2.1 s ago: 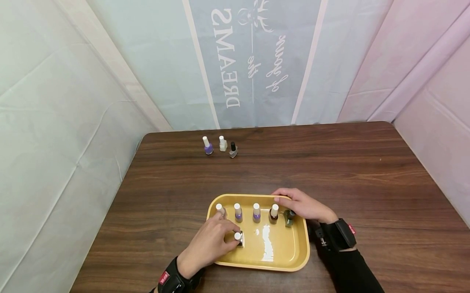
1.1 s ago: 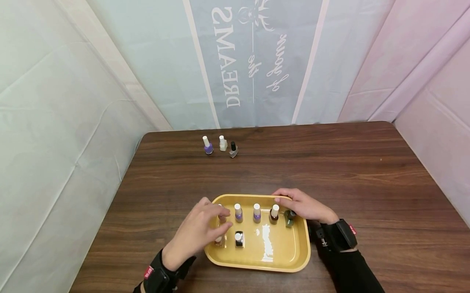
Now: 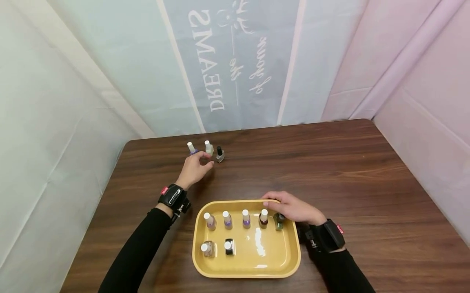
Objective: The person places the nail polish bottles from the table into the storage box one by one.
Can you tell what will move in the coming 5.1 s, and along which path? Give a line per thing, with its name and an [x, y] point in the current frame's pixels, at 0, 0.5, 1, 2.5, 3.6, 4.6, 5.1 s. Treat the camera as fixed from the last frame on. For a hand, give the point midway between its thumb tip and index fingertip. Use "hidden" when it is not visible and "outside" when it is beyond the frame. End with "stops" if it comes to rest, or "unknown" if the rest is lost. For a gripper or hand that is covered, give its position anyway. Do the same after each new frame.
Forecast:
grey nail polish bottle with black cap: [220, 155] [220, 155] [221, 153] [220, 154] [215, 159] [217, 161] [222, 169]
left hand: [214, 160] [222, 157] [223, 156] [223, 159] [218, 165] [221, 167] [226, 174]

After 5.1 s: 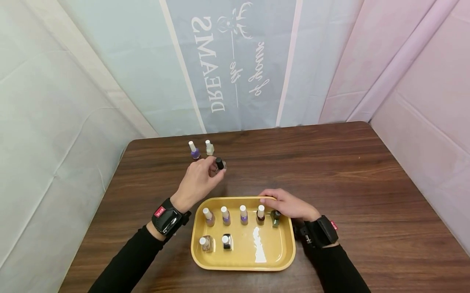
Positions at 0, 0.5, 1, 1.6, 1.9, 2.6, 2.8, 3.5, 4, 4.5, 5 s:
grey nail polish bottle with black cap: [220, 165] [226, 174] [228, 189] [234, 209] [239, 215] [244, 224] [245, 229] [246, 234] [247, 236] stops
left hand: [224, 171] [229, 181] [233, 196] [240, 218] [245, 224] [249, 233] [249, 237] [249, 241] stops

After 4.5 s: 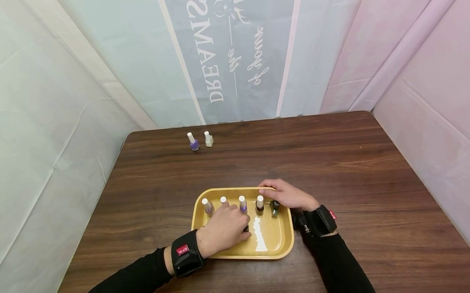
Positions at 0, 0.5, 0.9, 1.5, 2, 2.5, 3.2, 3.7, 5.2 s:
left hand: [248, 233] [248, 234] [248, 234] [232, 208] [209, 164] [208, 149] [210, 142] [211, 142] [209, 138]

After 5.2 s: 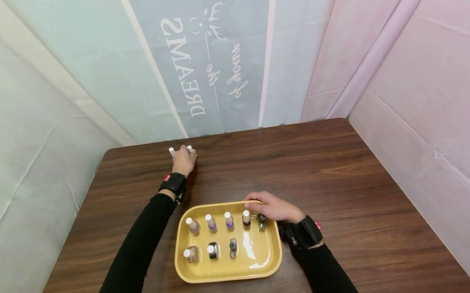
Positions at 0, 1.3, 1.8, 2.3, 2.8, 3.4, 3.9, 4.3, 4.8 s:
pale white nail polish bottle with white cap: [192, 151] [194, 153] [195, 153] [195, 154] [197, 157] [199, 165] [200, 176] [206, 189] [214, 207]
left hand: [192, 152] [194, 154] [196, 154] [197, 154] [199, 155] [203, 163] [206, 174] [213, 188] [221, 204]

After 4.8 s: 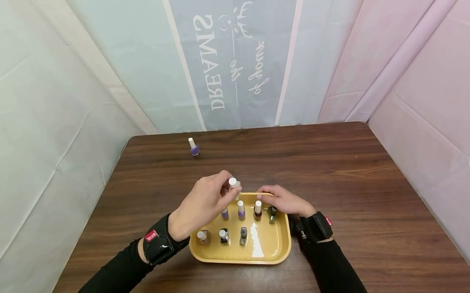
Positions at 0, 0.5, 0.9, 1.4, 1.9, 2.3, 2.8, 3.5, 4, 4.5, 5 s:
pale white nail polish bottle with white cap: [235, 187] [240, 198] [247, 210] [253, 220] [256, 226] [258, 227] [258, 229] stops
left hand: [238, 190] [244, 202] [251, 215] [256, 226] [259, 230] [261, 230] [261, 233] stops

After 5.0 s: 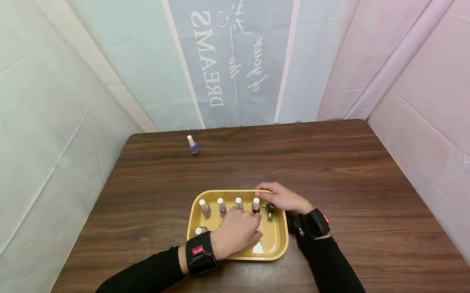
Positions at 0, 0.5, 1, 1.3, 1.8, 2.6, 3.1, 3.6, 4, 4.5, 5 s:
left hand: [261, 232] [261, 233] [261, 224] [255, 222] [229, 179] [190, 149] [188, 146] [192, 145] stops

